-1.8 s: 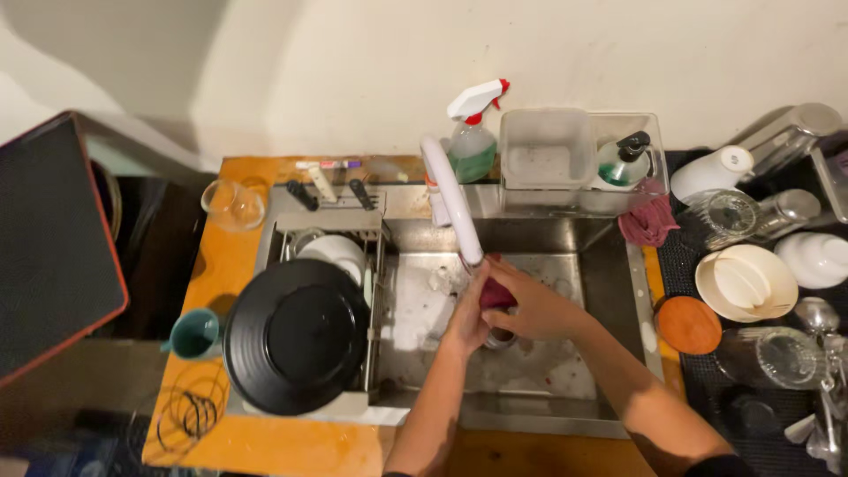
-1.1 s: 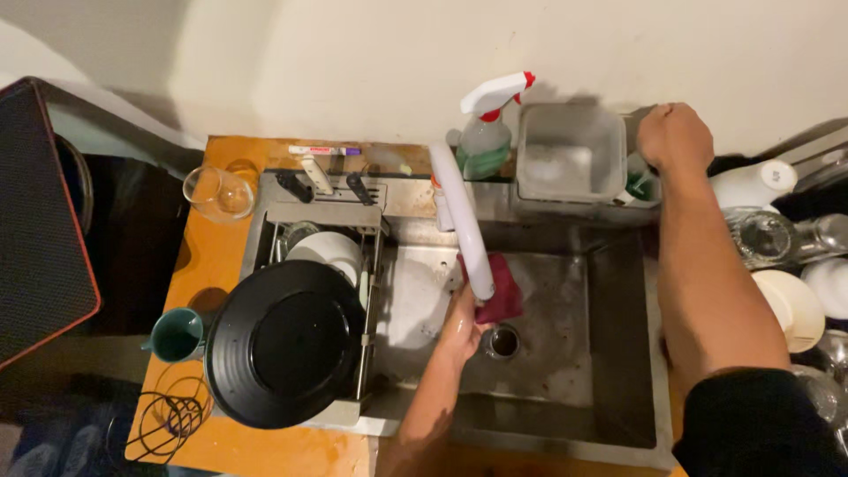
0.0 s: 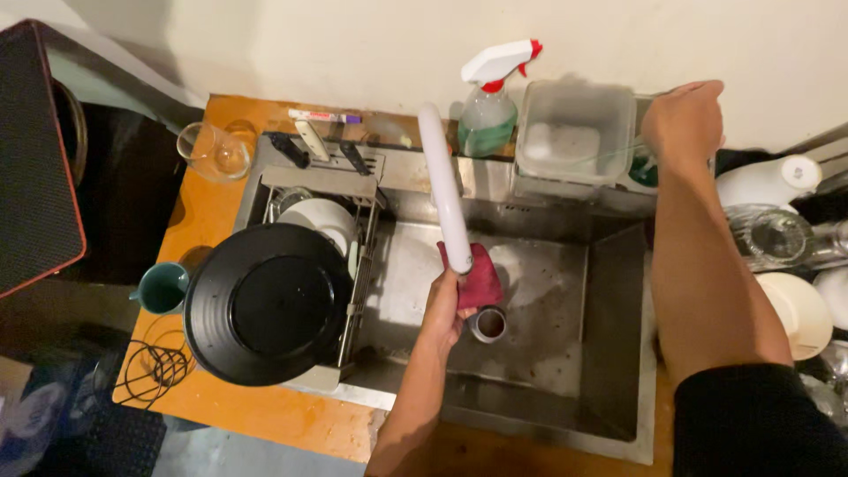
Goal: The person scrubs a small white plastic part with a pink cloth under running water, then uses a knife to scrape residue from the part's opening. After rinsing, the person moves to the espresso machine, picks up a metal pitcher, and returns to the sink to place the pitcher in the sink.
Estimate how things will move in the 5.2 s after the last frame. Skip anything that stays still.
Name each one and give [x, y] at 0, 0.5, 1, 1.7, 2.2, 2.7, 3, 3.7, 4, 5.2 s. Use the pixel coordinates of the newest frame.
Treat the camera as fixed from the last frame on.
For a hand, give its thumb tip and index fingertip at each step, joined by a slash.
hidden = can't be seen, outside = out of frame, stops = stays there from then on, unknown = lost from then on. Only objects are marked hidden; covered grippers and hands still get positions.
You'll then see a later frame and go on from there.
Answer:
pink cloth: [478, 278] [458, 280] [466, 280] [478, 275] [476, 275] [467, 279] [466, 283] [470, 286] [476, 284] [465, 289]
left hand: [456, 259]/[473, 261] [447, 260]/[460, 265] [452, 263]/[466, 265] [464, 260]/[474, 264] [454, 262]/[469, 258] [445, 259]/[462, 257] [446, 267]/[462, 271] [452, 270]/[467, 268] [458, 264]/[473, 267] [450, 274]/[466, 277]
right hand: [679, 91]/[698, 85] [674, 88]/[706, 90] [680, 91]/[707, 88] [661, 109]/[689, 99] [656, 110]/[696, 99] [665, 98]/[675, 99] [668, 94]/[679, 99] [661, 97]/[690, 91] [669, 100]/[693, 90] [601, 115]/[636, 119]

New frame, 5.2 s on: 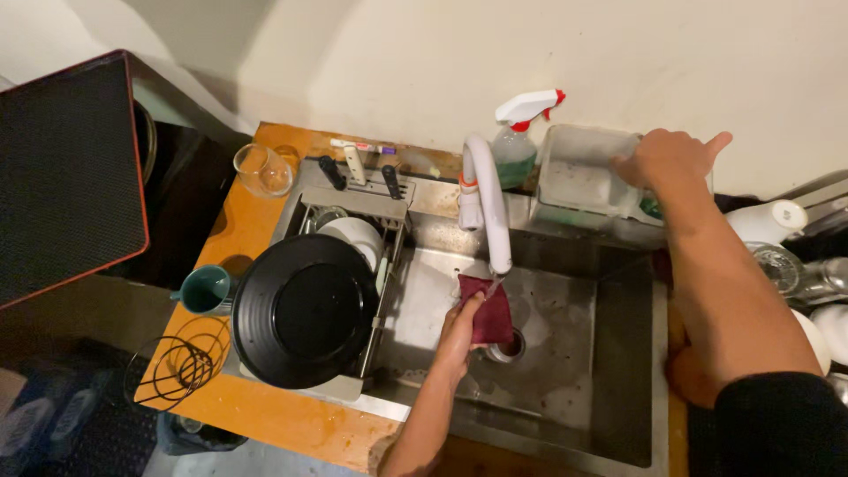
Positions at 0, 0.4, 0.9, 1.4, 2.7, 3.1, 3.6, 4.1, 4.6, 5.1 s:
pink cloth: [490, 311] [474, 310] [449, 321] [423, 320] [448, 338] [457, 338] [464, 299] [451, 311] hidden hidden
clear square plastic container: [588, 171] [606, 136] [606, 277] [471, 277] [464, 302] stops
dark tumbler bottle: [505, 346] [505, 346] [505, 346] [505, 346] [569, 327] stops
left hand: [478, 296]/[491, 301] [462, 296]/[476, 296] [438, 310]/[449, 309] [420, 319]/[415, 317] [440, 326]/[447, 333] [441, 326]/[457, 339] [423, 337]/[433, 330] [456, 351]/[441, 327] [451, 352]/[442, 333] [449, 342]/[438, 323]
right hand: [620, 160]/[650, 166] [664, 104]/[678, 110] [691, 258]/[688, 266] [494, 257]/[499, 257] [550, 330]/[568, 322] [497, 349]/[502, 331] [451, 295]/[459, 287] [448, 304]/[448, 298] [448, 296]/[452, 301] [449, 290]/[454, 301]

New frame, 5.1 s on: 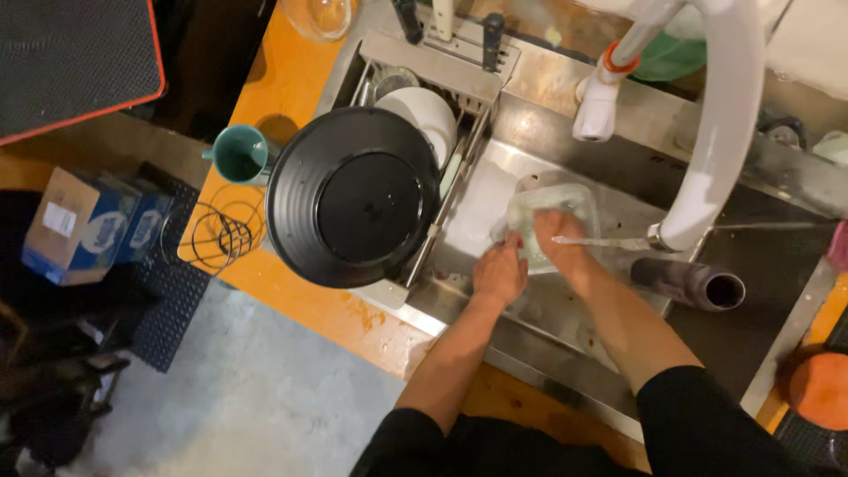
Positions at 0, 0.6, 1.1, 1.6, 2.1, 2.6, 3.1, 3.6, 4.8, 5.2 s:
pink cloth: hidden hidden [595, 270] [555, 282] [566, 281] [581, 251] [585, 272] [596, 272] [597, 305] [569, 280]
clear square plastic container: [551, 223] [582, 270] [587, 321] stops
small white plastic part: hidden hidden [551, 243] [556, 252] [568, 251] [566, 239] [570, 235] [563, 240] [553, 274] hidden
left hand: [526, 259]/[518, 235] [541, 295]/[544, 244] [544, 220]/[564, 215] [555, 236]/[568, 236] [573, 226]/[590, 231] [565, 216]/[579, 226] [568, 207]/[584, 218] [546, 196]/[569, 213] [545, 240]/[565, 263] [540, 245]/[544, 258]
right hand: [540, 199]/[541, 212] [552, 276]/[561, 282] [593, 258]/[590, 248] [558, 270]/[557, 264] [566, 262]/[559, 250] [567, 269]/[561, 253] [598, 260]/[585, 255] [603, 267]/[612, 239] [592, 307]/[602, 280] [554, 306]/[548, 285]

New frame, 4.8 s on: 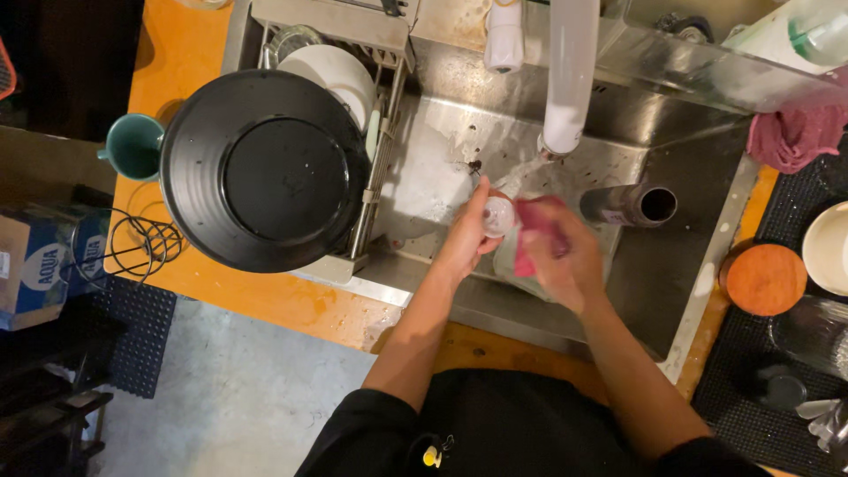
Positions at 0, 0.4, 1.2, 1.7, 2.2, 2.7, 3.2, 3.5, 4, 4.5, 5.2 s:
pink cloth: [535, 235] [507, 216] [502, 248] [507, 239] [513, 241] [556, 224] [542, 224] [555, 239] [539, 232] [548, 232] [516, 229]
small white plastic part: [497, 216] hidden hidden hidden hidden [475, 203] [483, 209] [486, 216] [489, 206] [506, 174] [486, 188]
left hand: [482, 183]/[506, 202] [479, 189]/[487, 203] [489, 187]/[493, 195] [491, 177]/[492, 182] [478, 191]/[489, 193] [453, 180]/[484, 184] [475, 191]/[489, 186] [520, 221]/[498, 195] [517, 209]/[496, 183] [489, 160]/[502, 138] [458, 162]/[472, 180]
right hand: [530, 238]/[537, 209] [496, 244]/[486, 223] [501, 237]/[495, 231] [497, 226]/[487, 224] [512, 227]/[502, 221] [578, 216]/[544, 205] [551, 213]/[550, 184] [565, 230]/[558, 201] [528, 223]/[539, 201] [542, 210]/[548, 199] [495, 215]/[499, 202]

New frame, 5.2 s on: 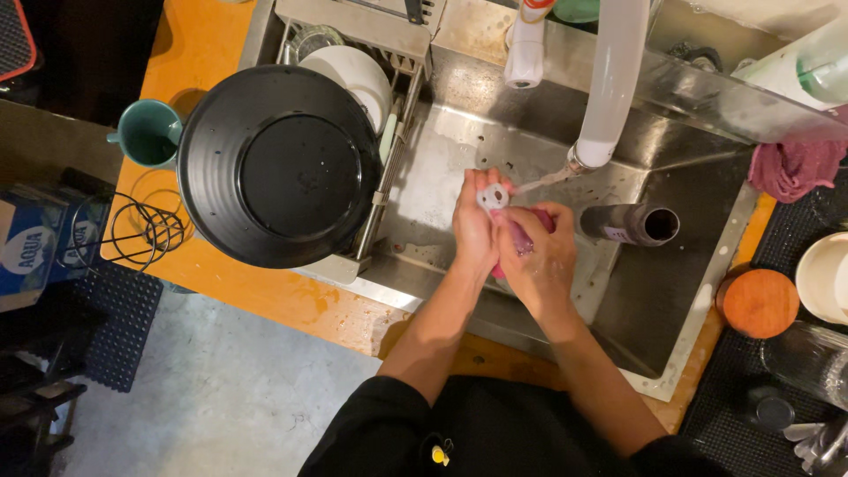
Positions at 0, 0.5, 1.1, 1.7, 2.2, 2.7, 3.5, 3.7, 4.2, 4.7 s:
pink cloth: [522, 238] [525, 244] [527, 249] [523, 253] [516, 264] [528, 255] [535, 246] [527, 247] [517, 251] [519, 250]
small white plastic part: [493, 197] [496, 203] [498, 205] [499, 211] [498, 206] [503, 207] [509, 180] [512, 177] [511, 190] [508, 194]
left hand: [467, 170]/[480, 188] [473, 176]/[485, 194] [476, 178]/[488, 195] [484, 186]/[493, 201] [481, 190]/[493, 192] [491, 186]/[498, 176] [480, 154]/[500, 146] [480, 152]/[499, 145] [480, 158]/[498, 153] [483, 161]/[500, 155]
right hand: [502, 224]/[507, 212] [505, 231]/[511, 218] [513, 234]/[521, 223] [513, 236]/[521, 223] [512, 240]/[513, 228] [512, 238]/[518, 228] [539, 209]/[535, 202] [526, 199]/[523, 194] [523, 204]/[518, 199] [519, 206]/[515, 202]

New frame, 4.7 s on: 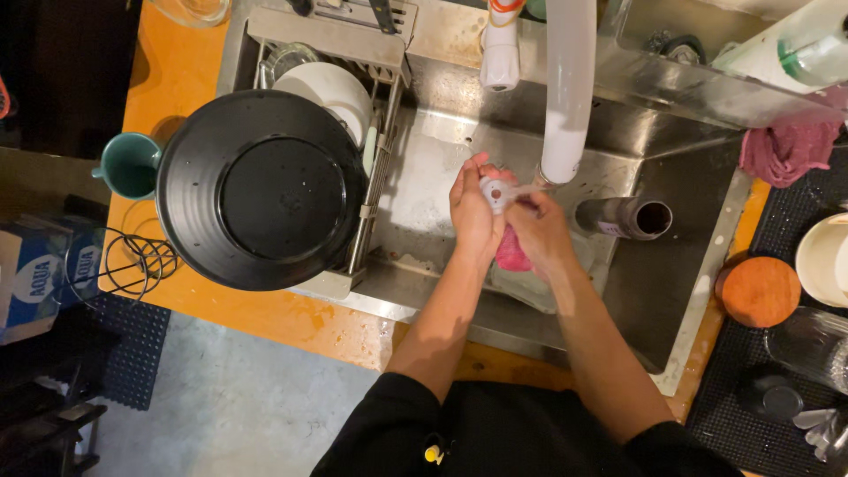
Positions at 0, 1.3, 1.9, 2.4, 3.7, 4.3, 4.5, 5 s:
pink cloth: [513, 249] [506, 246] [512, 256] [525, 227] [517, 246] [510, 248] [509, 248] [516, 247]
left hand: [469, 162]/[487, 155] [470, 161]/[485, 151] [465, 159]/[495, 150] [454, 161]/[513, 155] [484, 159]/[529, 144] [470, 153]/[521, 138] stops
right hand: [509, 205]/[505, 201] [511, 204]/[504, 192] [513, 211]/[514, 198] [505, 215]/[529, 187] [511, 205]/[523, 197] stops

